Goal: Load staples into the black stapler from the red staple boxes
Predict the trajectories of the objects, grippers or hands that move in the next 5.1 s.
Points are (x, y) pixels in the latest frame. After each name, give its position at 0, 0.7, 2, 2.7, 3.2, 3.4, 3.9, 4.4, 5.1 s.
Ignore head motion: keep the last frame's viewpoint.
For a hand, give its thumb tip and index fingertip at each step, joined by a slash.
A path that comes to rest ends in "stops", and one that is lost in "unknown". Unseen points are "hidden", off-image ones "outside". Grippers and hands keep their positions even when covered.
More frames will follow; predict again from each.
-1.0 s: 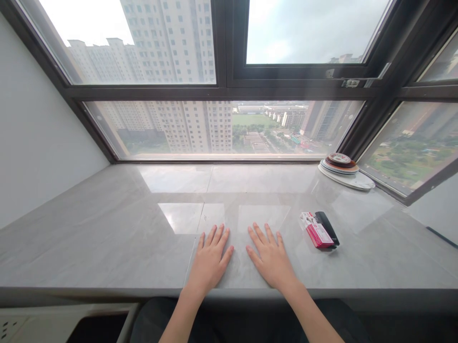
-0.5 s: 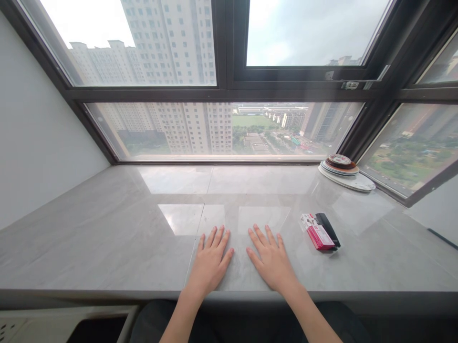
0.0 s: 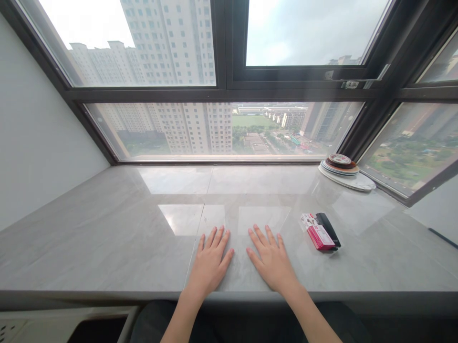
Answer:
black stapler: (329, 230) (329, 230) (329, 230) (329, 230) (329, 230) (329, 230) (302, 232) (244, 232) (263, 238)
red staple box: (318, 242) (318, 242) (318, 242) (318, 242) (318, 242) (318, 242) (292, 245) (264, 243) (229, 241)
red staple box: (322, 234) (322, 234) (322, 234) (322, 234) (322, 234) (322, 234) (295, 237) (230, 237) (203, 226)
red staple box: (320, 238) (320, 238) (320, 238) (320, 238) (320, 238) (320, 238) (293, 240) (257, 233) (208, 224)
small white printed box: (308, 220) (308, 220) (308, 220) (308, 220) (308, 220) (308, 220) (286, 222) (229, 223) (228, 218)

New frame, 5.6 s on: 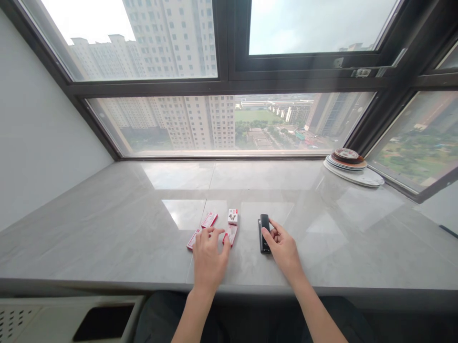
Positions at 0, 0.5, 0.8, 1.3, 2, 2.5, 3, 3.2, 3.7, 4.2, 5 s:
black stapler: (265, 232) (262, 232) (243, 234) (263, 234) (263, 233) (265, 233) (264, 233) (263, 232) (265, 233) (248, 230) (247, 228)
red staple box: (231, 234) (247, 247) (242, 255) (246, 251) (251, 251) (246, 252) (241, 252) (246, 251) (251, 251) (251, 251) (207, 240)
left hand: (224, 237)/(223, 228) (240, 256)/(242, 239) (245, 264)/(249, 242) (239, 260)/(242, 246) (239, 259)/(241, 247) (238, 260)/(242, 243) (237, 259)/(240, 247) (237, 258)/(236, 246) (245, 249)/(247, 245) (251, 251)/(249, 241) (212, 240)/(210, 234)
right hand: (265, 230)/(269, 220) (268, 236)/(262, 224) (237, 237)/(237, 229) (296, 225)/(286, 230) (263, 247)/(267, 255) (244, 235)/(244, 236) (246, 255)/(244, 257) (261, 249)/(261, 252) (281, 242)/(285, 240) (251, 234)/(254, 228) (251, 233)/(253, 228)

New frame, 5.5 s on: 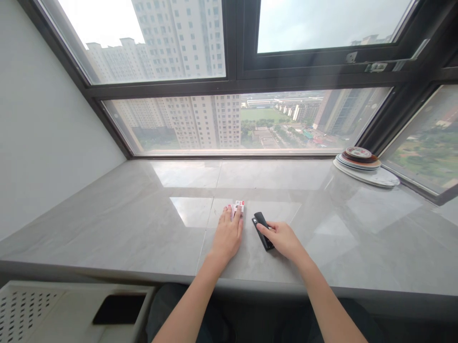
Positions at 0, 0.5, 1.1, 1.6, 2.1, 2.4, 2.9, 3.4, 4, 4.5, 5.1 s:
black stapler: (263, 232) (234, 231) (200, 221) stops
red staple box: (230, 210) (217, 217) (185, 212) stops
small white printed box: (240, 207) (225, 218) (193, 212) stops
left hand: (242, 222)/(241, 207) (226, 235)/(229, 221) (193, 223)/(197, 214) (187, 221)/(194, 212) (248, 247)/(247, 227) stops
right hand: (261, 226)/(260, 232) (233, 230)/(230, 225) (199, 226)/(201, 217) (217, 224)/(224, 212) (261, 241)/(261, 223) unknown

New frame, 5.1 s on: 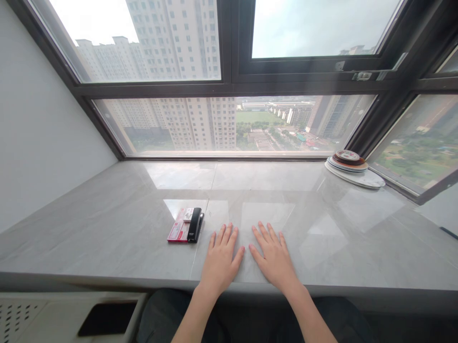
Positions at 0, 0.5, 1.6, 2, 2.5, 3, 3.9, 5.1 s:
black stapler: (195, 225) (195, 225) (195, 223) (216, 213) (246, 218) (262, 221) stops
red staple box: (183, 232) (183, 232) (183, 232) (183, 232) (183, 232) (183, 232) (257, 244) (254, 249)
left hand: (241, 248)/(241, 229) (242, 248)/(241, 229) (237, 249)/(238, 228) (237, 252)/(242, 250) (245, 244)/(248, 228) (225, 237)/(223, 222) (247, 252)/(248, 233) (243, 242)/(247, 237)

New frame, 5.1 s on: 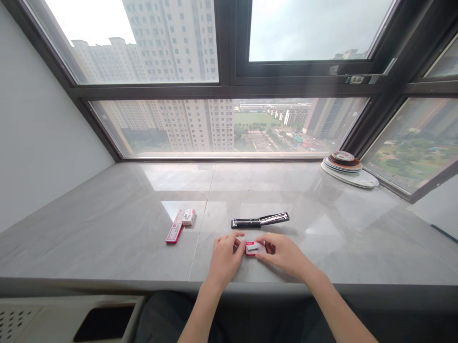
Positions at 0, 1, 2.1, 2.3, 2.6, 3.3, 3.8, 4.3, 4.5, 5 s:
black stapler: (260, 221) (262, 232) (256, 232) (250, 230) (253, 228) (253, 236) stops
red staple box: (174, 233) (174, 233) (174, 233) (174, 233) (174, 233) (174, 233) (174, 233) (230, 242) (246, 243) (246, 246)
left hand: (242, 242)/(245, 237) (244, 241)/(243, 233) (245, 241)/(244, 232) (245, 241)/(244, 232) (235, 238)/(244, 227) (242, 256)/(249, 233) (181, 230)/(170, 225) (230, 253)/(232, 233) (246, 257)/(250, 237) (183, 211)/(189, 205)
right hand: (260, 254)/(257, 244) (252, 233)/(249, 234) (265, 226)/(267, 223) (249, 233)/(254, 230) (253, 229)/(257, 228) (255, 232)/(253, 228) stops

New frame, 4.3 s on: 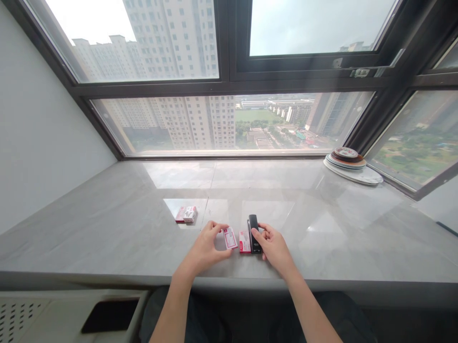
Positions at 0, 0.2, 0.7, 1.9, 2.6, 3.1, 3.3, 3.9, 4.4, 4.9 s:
black stapler: (255, 233) (255, 233) (255, 234) (254, 233) (253, 235) (294, 226) (328, 223) (338, 225) stops
red staple box: (245, 242) (245, 242) (245, 242) (245, 242) (245, 250) (290, 243) (323, 240) stops
red staple box: (230, 238) (246, 240) (246, 242) (246, 242) (244, 246) (291, 238) (324, 236) (329, 235) stops
red staple box: (180, 214) (180, 214) (180, 214) (180, 214) (244, 240) (291, 233) (325, 230) (332, 231) stops
small white printed box: (190, 214) (190, 214) (190, 214) (191, 212) (243, 223) (282, 215) (311, 212) (316, 216) stops
left hand: (230, 249)/(232, 229) (246, 253)/(251, 233) (183, 207)/(190, 202) (198, 211)/(198, 212) (240, 218)/(242, 219) (295, 218)/(289, 209) (316, 218)/(306, 208) (278, 224)/(276, 217) (240, 240)/(238, 221) (242, 237)/(239, 219)
right hand: (255, 229)/(256, 226) (256, 229)/(255, 227) (256, 230)/(256, 228) (258, 241)/(264, 228) (249, 256)/(249, 234) (292, 246)/(292, 239) (327, 241)/(327, 236) (342, 241)/(338, 223) (252, 241)/(252, 222) unknown

